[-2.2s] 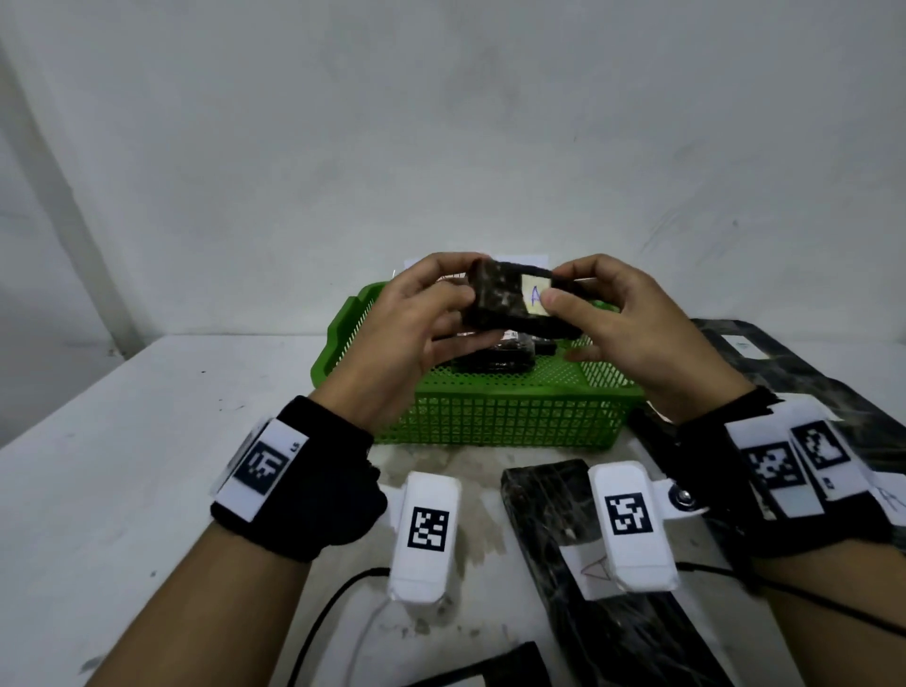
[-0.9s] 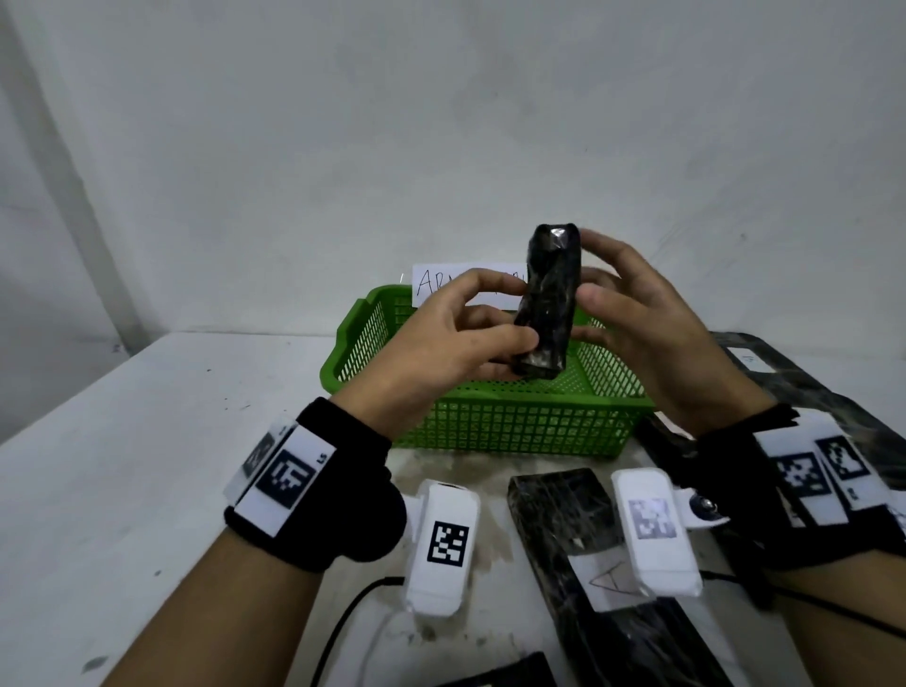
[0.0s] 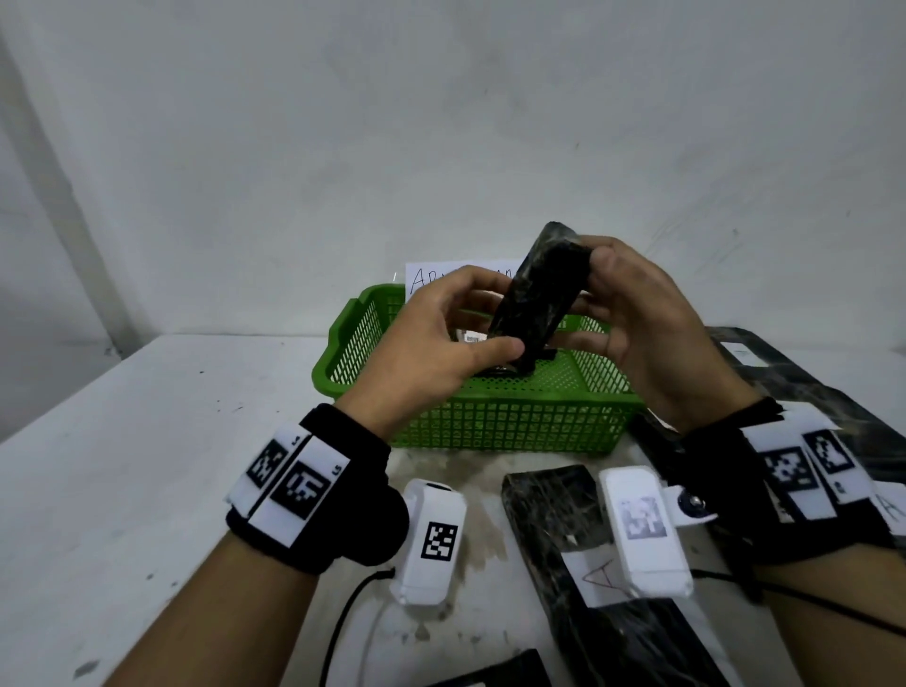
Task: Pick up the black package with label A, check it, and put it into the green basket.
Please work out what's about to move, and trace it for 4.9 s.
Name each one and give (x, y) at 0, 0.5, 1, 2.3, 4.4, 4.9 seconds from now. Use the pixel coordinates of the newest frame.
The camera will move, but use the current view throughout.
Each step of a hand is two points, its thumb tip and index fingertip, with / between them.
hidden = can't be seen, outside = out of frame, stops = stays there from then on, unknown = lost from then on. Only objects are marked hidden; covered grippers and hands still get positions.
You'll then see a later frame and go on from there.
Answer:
small black package with yellowish A label: (538, 297) (526, 319) (497, 336) (521, 330) hidden (581, 389)
left hand: (525, 349)/(518, 295) (481, 310)/(519, 296) (484, 309)/(479, 289) (498, 344)/(510, 323) (584, 398)/(553, 400) (580, 403)/(553, 401)
right hand: (585, 256)/(554, 253) (534, 321)/(555, 309) (515, 322)/(523, 285) (541, 359)/(549, 332) unknown

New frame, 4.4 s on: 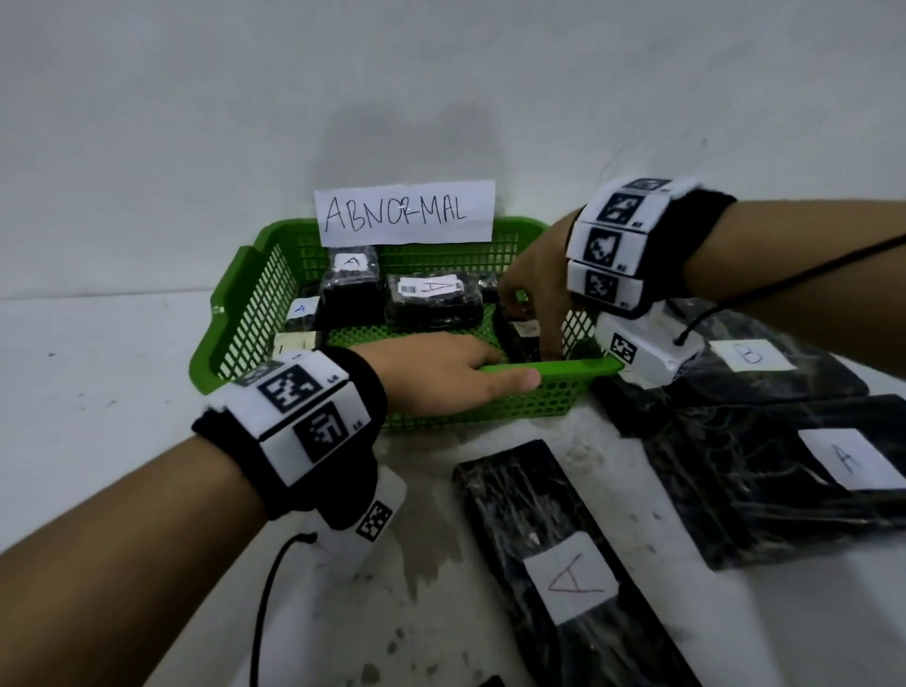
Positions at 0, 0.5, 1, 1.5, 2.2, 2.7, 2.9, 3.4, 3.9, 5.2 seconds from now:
small black package with yellowish A label: hidden (537, 340) (532, 323) (507, 325) (530, 330) (530, 322) stops
long black package with red A label: (569, 575) (569, 575) (569, 575) (569, 575) (569, 575) (569, 575) (569, 575) (557, 579) (544, 245) (433, 263)
left hand: (544, 371)/(506, 361) (541, 377)/(506, 364) (547, 377)/(509, 375) (545, 376)/(507, 370) (546, 373)/(503, 359) (547, 356)/(512, 341) (511, 311)/(503, 303) (508, 396)/(479, 383) (324, 243)/(349, 270) (362, 267)/(313, 221)

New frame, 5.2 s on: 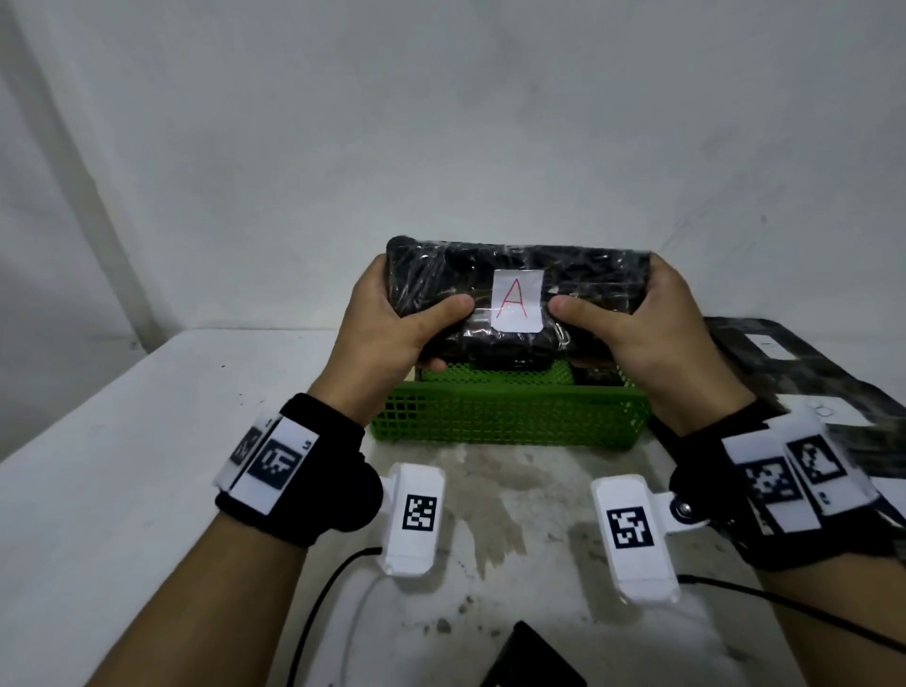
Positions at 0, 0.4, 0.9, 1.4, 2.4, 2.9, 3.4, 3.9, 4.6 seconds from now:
long black package with red A label: (517, 299) (526, 291) (528, 299) (535, 302) (520, 294) (526, 294) (534, 277) (537, 304) (542, 289)
left hand: (467, 297)/(434, 267) (461, 265)/(444, 254) (462, 282)/(455, 281) (487, 277)/(465, 281) (487, 292)/(420, 248) (469, 286)/(440, 285) (456, 267)/(432, 239) (477, 301)/(449, 267) (475, 269)/(491, 238)
right hand: (550, 300)/(585, 267) (563, 294)/(605, 257) (592, 273)/(621, 279) (576, 292)/(607, 281) (559, 297)/(604, 254) (575, 273)/(601, 266) (611, 238)/(629, 246) (569, 297)/(611, 227) (559, 294)/(585, 212)

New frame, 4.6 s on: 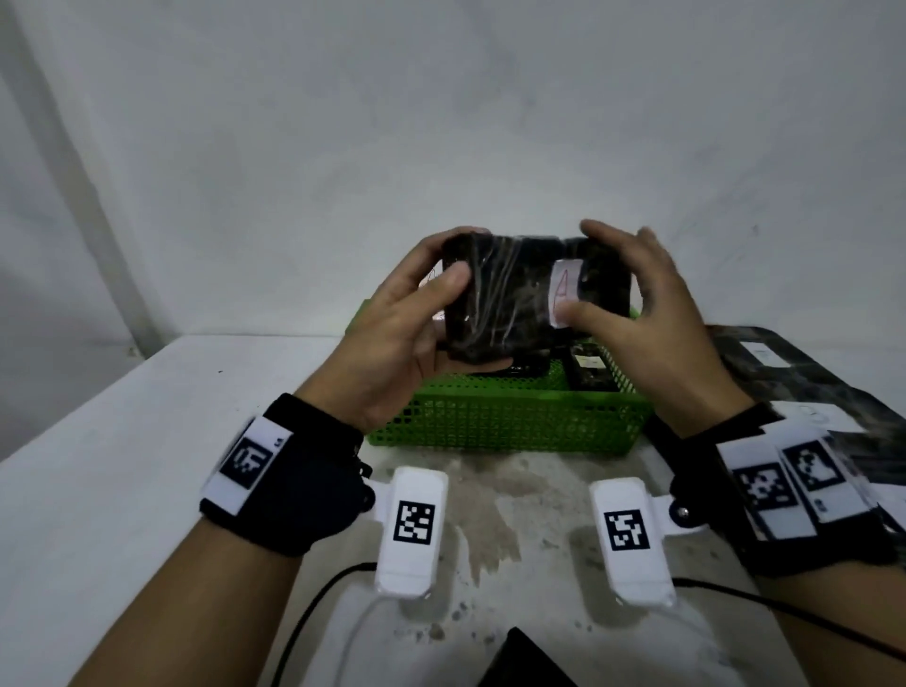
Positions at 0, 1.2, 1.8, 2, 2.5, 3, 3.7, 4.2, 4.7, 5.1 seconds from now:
long black package with red A label: (537, 295) (557, 290) (546, 243) (528, 255) (507, 293) (531, 277) (571, 258) (560, 258) (563, 280) (507, 247)
left hand: (469, 274)/(486, 244) (542, 355)/(536, 295) (503, 337)/(493, 230) (474, 323)/(490, 220) (478, 255)/(497, 249) (536, 355)/(510, 281) (537, 352)/(524, 250) (505, 331)/(504, 225) (554, 365)/(540, 237) (462, 245)/(469, 226)
right hand: (553, 299)/(578, 219) (557, 280)/(558, 248) (681, 173)/(554, 185) (603, 235)/(554, 187) (508, 341)/(500, 258) (565, 255)/(569, 221) (550, 292)/(576, 204) (580, 247)/(543, 208) (552, 260)/(549, 248) (515, 311)/(550, 212)

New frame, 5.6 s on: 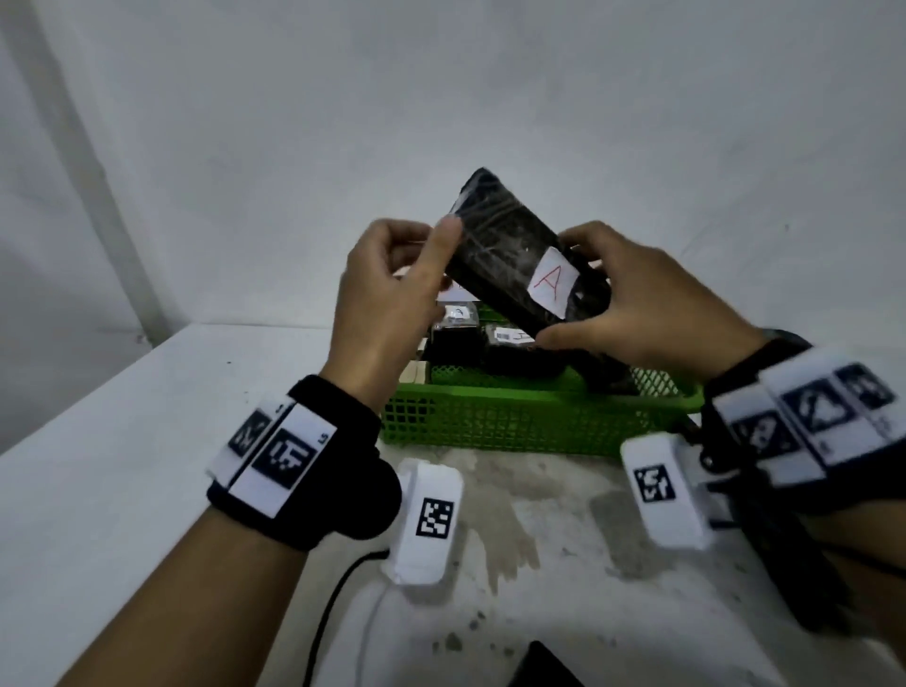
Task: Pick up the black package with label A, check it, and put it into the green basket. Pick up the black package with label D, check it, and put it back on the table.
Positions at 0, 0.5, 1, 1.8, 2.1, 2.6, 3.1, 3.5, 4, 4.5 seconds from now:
long black package with red A label: (535, 276) (524, 350) (522, 374) (520, 387) (517, 389) (507, 380) (513, 373) stops
slim black package with blue B/D label: (542, 669) (542, 669) (542, 669) (542, 669) (542, 669) (542, 669) (542, 669) outside (515, 451) (546, 281)
left hand: (450, 213)/(439, 231) (438, 310)/(443, 332) (470, 355)/(451, 367) (461, 419)/(445, 402) (460, 418)/(443, 403) (461, 415)/(442, 401) (445, 410)/(438, 370) (492, 509)/(480, 506) (478, 450)/(482, 422) (531, 275)/(513, 250)
right hand: (534, 345)/(551, 247) (541, 384)/(513, 327) (525, 384)/(514, 373) (505, 385)/(513, 359) (498, 406)/(504, 389) (483, 397)/(500, 379) (521, 447)/(524, 425) outside/(494, 673) (575, 511)/(568, 420) (573, 276)/(584, 267)

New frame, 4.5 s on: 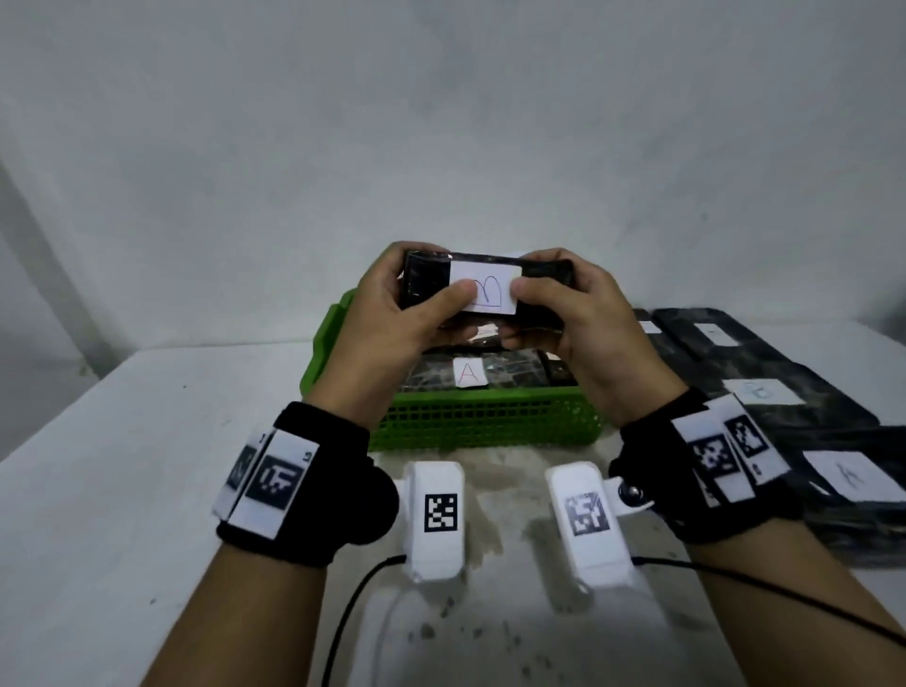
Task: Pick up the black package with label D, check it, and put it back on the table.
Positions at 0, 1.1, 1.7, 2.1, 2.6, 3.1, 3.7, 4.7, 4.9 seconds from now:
slim black package with blue B/D label: (486, 288) (487, 304) (504, 301) (487, 304) (483, 312) (481, 312) (502, 326) (487, 330) (496, 324)
left hand: (469, 285)/(451, 262) (458, 278)/(445, 294) (475, 289)/(467, 275) (471, 304)/(459, 276) (471, 295)/(464, 289) (467, 309)/(462, 271) (429, 277)/(477, 293) (490, 310)/(498, 311) (496, 354)/(490, 315)
right hand: (508, 282)/(516, 273) (499, 301)/(511, 283) (513, 307)/(528, 284) (512, 299)/(512, 282) (506, 318)/(516, 296) (491, 341)/(512, 270) (523, 302)/(531, 272) (490, 379)/(492, 258) (518, 288)/(528, 220)

